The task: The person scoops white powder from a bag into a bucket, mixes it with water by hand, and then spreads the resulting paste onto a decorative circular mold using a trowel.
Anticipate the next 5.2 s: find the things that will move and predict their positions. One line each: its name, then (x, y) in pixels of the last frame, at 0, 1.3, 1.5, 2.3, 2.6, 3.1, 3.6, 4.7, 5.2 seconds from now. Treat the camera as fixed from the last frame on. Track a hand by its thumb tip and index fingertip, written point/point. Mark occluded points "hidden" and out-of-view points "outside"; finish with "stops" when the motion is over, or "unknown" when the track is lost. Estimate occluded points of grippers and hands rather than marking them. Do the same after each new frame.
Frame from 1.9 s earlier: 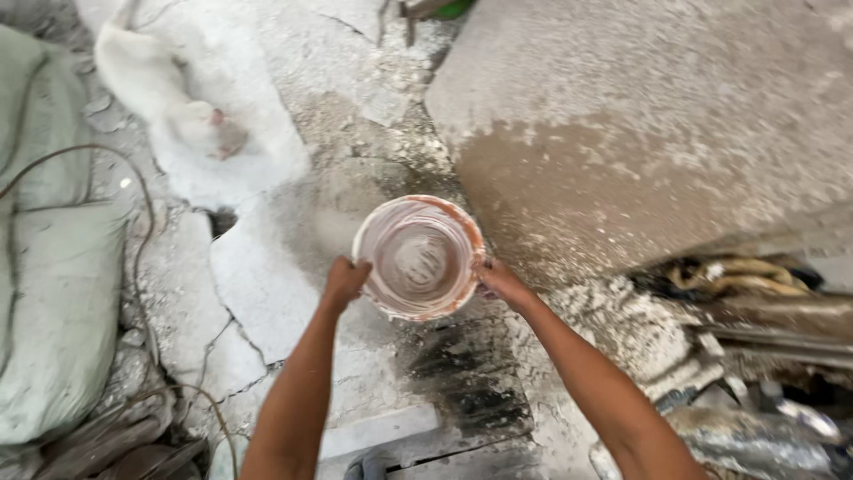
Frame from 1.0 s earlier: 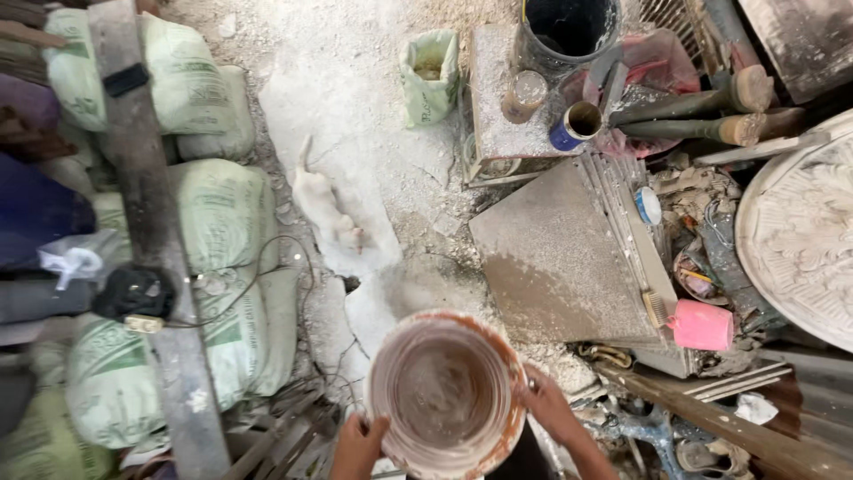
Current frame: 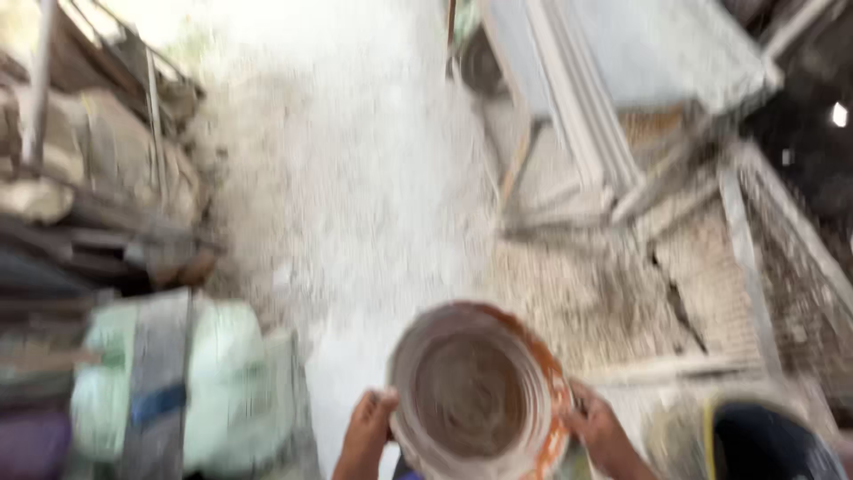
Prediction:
orange plaster-stained bucket: (477, 393) (351, 36) (354, 5) outside outside outside outside hidden outside
left hand: (389, 393)/(390, 408) outside outside outside outside outside outside outside outside
right hand: (559, 400)/(551, 380) outside outside outside outside outside outside outside outside

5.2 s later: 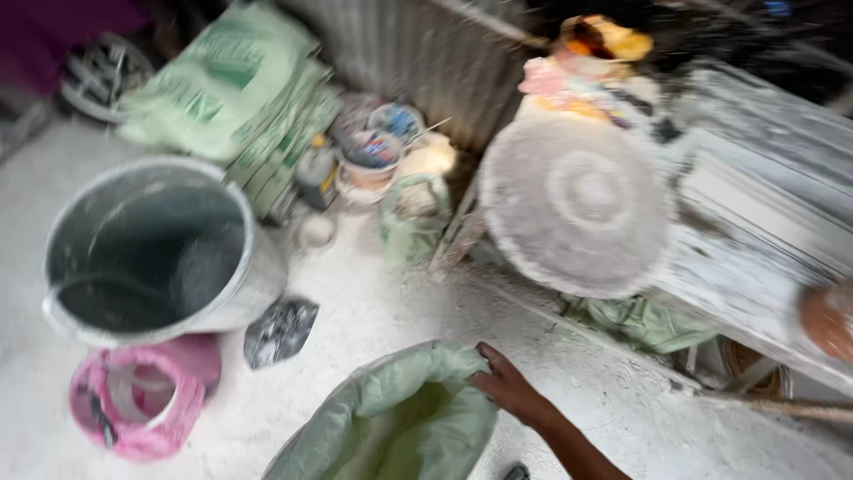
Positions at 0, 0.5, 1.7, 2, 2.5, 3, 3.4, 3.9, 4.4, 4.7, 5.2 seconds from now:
light green bag of white powder: (389, 420) (678, 346) (793, 236) (728, 235) (747, 233) (725, 242) (720, 248) (719, 266) (697, 274) (684, 285) (701, 283)
left hand: (279, 390)/(290, 389) (670, 392)/(671, 372) (775, 163)/(767, 168) (759, 201)/(754, 202) (683, 183)/(692, 175) (686, 185)/(695, 190) (685, 183)/(664, 177) (771, 193)/(747, 184) (695, 204)/(684, 187) (656, 215)/(645, 196) (665, 198)/(648, 190)
right hand: (471, 375)/(473, 355) outside outside (798, 263)/(779, 252) outside (814, 232)/(824, 209) (832, 219)/(810, 221) (719, 310)/(711, 312) (695, 245)/(676, 235) (667, 243)/(647, 235) (673, 244)/(649, 236)

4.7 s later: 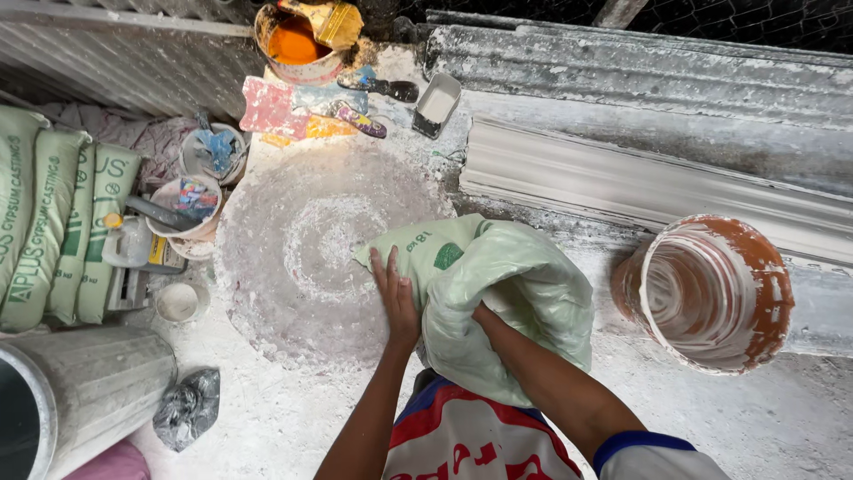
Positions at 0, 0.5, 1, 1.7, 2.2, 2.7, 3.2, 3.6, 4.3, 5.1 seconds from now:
light green bag of white powder: (490, 304) (499, 306) (494, 300) (495, 290) (514, 276) (544, 310) (550, 295) (551, 297) (537, 307) (520, 295)
left hand: (402, 277)/(395, 248) (391, 267)/(389, 246) (470, 296)/(470, 260) (500, 378)/(433, 360) (503, 376)/(486, 346) (502, 350)/(485, 326) (583, 309)/(566, 279) (582, 320)/(570, 290) (514, 304)/(445, 292) (470, 323)/(440, 295)
right hand: (470, 255)/(449, 251) (471, 260)/(446, 259) (489, 268)/(473, 262) (476, 271)/(460, 268) (475, 274)/(471, 270) (515, 315)/(516, 303) (705, 284)/(703, 278) (706, 259)/(714, 253) (671, 291)/(668, 279) (517, 254)/(520, 228)

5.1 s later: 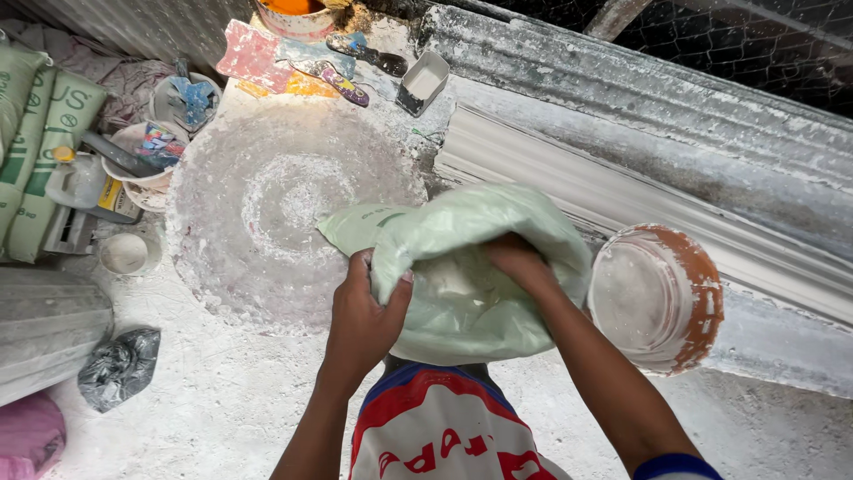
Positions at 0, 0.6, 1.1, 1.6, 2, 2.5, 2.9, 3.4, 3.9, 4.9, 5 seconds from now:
light green bag of white powder: (469, 271) (454, 282) (449, 287) (458, 271) (483, 258) (496, 260) (489, 262) (455, 263) (488, 271) (475, 282) (476, 284)
left hand: (409, 276)/(386, 249) (358, 252)/(357, 227) (335, 246)/(344, 228) (423, 263)/(442, 228) (450, 221)/(466, 187) (453, 222)/(463, 189) (460, 222)/(409, 184) (410, 242)/(394, 221) (432, 273)/(410, 238) (367, 260)/(363, 236) (365, 257)/(366, 238)
right hand: (476, 237)/(483, 213) (412, 252)/(418, 240) (399, 285)/(400, 271) (434, 278)/(437, 271) (581, 275)/(588, 267) (668, 270)/(665, 270) (669, 277)/(677, 291) (459, 237)/(461, 222) (477, 232)/(484, 200) (400, 287)/(399, 269) (410, 293)/(408, 275)

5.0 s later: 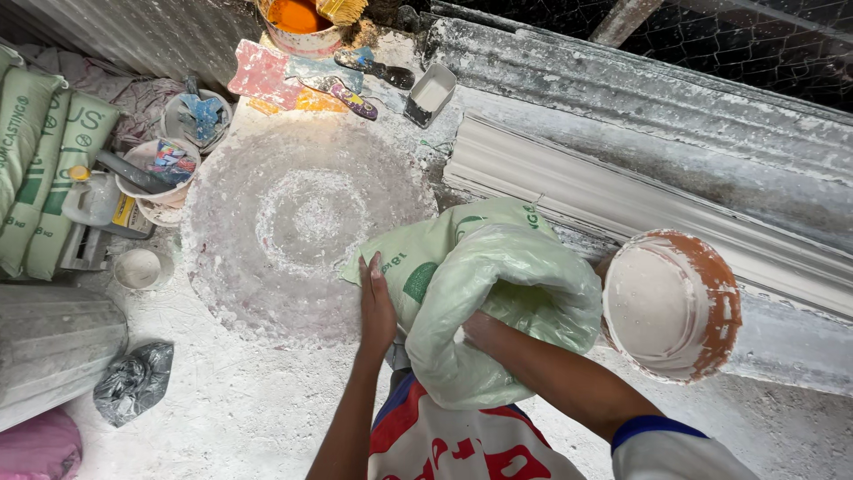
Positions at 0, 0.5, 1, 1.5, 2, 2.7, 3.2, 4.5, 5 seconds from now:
light green bag of white powder: (488, 296) (506, 294) (532, 281) (537, 281) (523, 282) (501, 233) (487, 278) (492, 242) (498, 256)
left hand: (377, 272)/(377, 252) (485, 271)/(500, 239) (514, 214)/(522, 192) (508, 215)/(511, 192) (504, 305)/(434, 268) (430, 233)/(401, 197) (449, 277)/(429, 230) (451, 332)/(439, 295) (489, 353)/(475, 306)
right hand: (421, 306)/(418, 287) (484, 306)/(480, 288) (636, 290)/(650, 272) (665, 282)/(685, 290) (622, 298)/(602, 287) (492, 241)/(488, 236) (404, 239)/(402, 229) (447, 133)/(448, 109) (460, 191)/(459, 166)

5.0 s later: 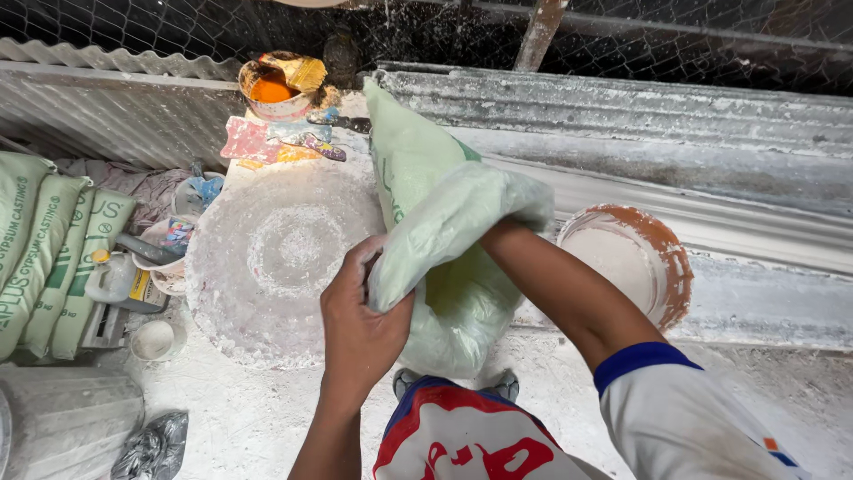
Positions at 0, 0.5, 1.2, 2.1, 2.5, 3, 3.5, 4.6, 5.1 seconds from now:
light green bag of white powder: (446, 240) (452, 219) (467, 215) (511, 215) (540, 184) (630, 192) (686, 215) (736, 222) (743, 214)
left hand: (408, 279)/(388, 240) (447, 269)/(427, 231) (331, 174)/(284, 156) (511, 146)/(524, 135) (398, 235)/(395, 246) (448, 170)/(454, 175) (493, 148)/(487, 155) (649, 129)/(618, 151) (694, 108)/(658, 124)
right hand: (421, 205)/(417, 184) (529, 175)/(494, 188) (496, 144)/(485, 116) (493, 178)/(522, 140) (536, 148)/(535, 138) (769, 101)/(763, 97) (850, 161)/(827, 154) (849, 164)/(813, 156) (846, 168)/(809, 159)

